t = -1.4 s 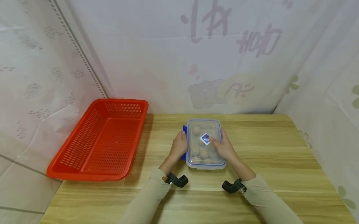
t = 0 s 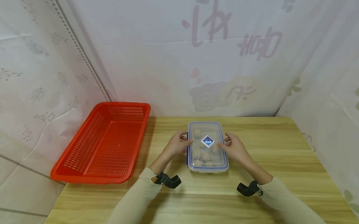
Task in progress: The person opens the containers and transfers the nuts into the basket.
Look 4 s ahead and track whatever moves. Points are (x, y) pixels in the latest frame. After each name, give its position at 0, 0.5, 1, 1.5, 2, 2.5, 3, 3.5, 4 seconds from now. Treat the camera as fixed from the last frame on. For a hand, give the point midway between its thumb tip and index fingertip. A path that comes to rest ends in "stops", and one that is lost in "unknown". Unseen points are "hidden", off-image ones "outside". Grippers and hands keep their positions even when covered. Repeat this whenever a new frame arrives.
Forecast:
clear plastic lid with blue seal: (207, 145) (207, 145) (207, 145) (207, 145) (209, 138) (210, 128) (213, 120) (211, 126) (225, 130)
left hand: (186, 137) (187, 145) (187, 145) (188, 144) (188, 136) (185, 125) (183, 122) (187, 121) (201, 123)
right hand: (219, 139) (217, 146) (218, 146) (218, 146) (220, 137) (227, 122) (225, 129) (226, 122) (240, 123)

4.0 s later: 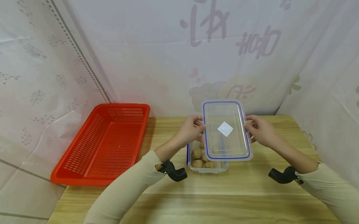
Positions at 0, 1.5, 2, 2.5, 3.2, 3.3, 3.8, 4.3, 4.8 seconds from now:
clear plastic lid with blue seal: (225, 129) (259, 148) (257, 153) stops
right hand: (240, 122) (273, 143) (271, 147) (271, 148) (272, 139) (271, 136) (261, 133) (245, 135) (229, 140)

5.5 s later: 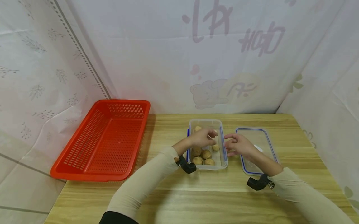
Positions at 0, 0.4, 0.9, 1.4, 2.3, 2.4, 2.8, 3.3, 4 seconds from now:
small walnut: (215, 147) (215, 147) (217, 147) (217, 147) (214, 135) (213, 132) (200, 112) (173, 97) (141, 94)
left hand: (213, 140) (214, 144) (214, 148) (214, 148) (213, 135) (211, 131) (198, 112) (170, 97) (138, 93)

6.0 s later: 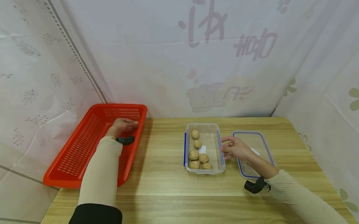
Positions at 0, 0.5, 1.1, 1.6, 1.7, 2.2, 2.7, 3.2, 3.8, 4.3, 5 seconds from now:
left hand: (130, 123) (132, 124) (127, 123) (125, 115) (126, 114) (134, 112) (145, 116) (161, 126) (181, 135) (195, 143) (205, 155)

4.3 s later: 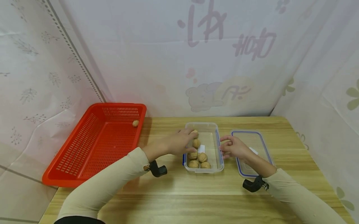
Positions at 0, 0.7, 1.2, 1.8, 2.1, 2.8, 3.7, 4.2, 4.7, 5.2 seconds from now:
large walnut: (203, 157) (203, 157) (203, 157) (203, 157) (203, 157) (203, 148) (195, 133) (177, 120) (152, 114) (133, 113)
left hand: (194, 143) (204, 155) (202, 157) (201, 159) (201, 159) (202, 150) (194, 133) (175, 120) (150, 114) (130, 112)

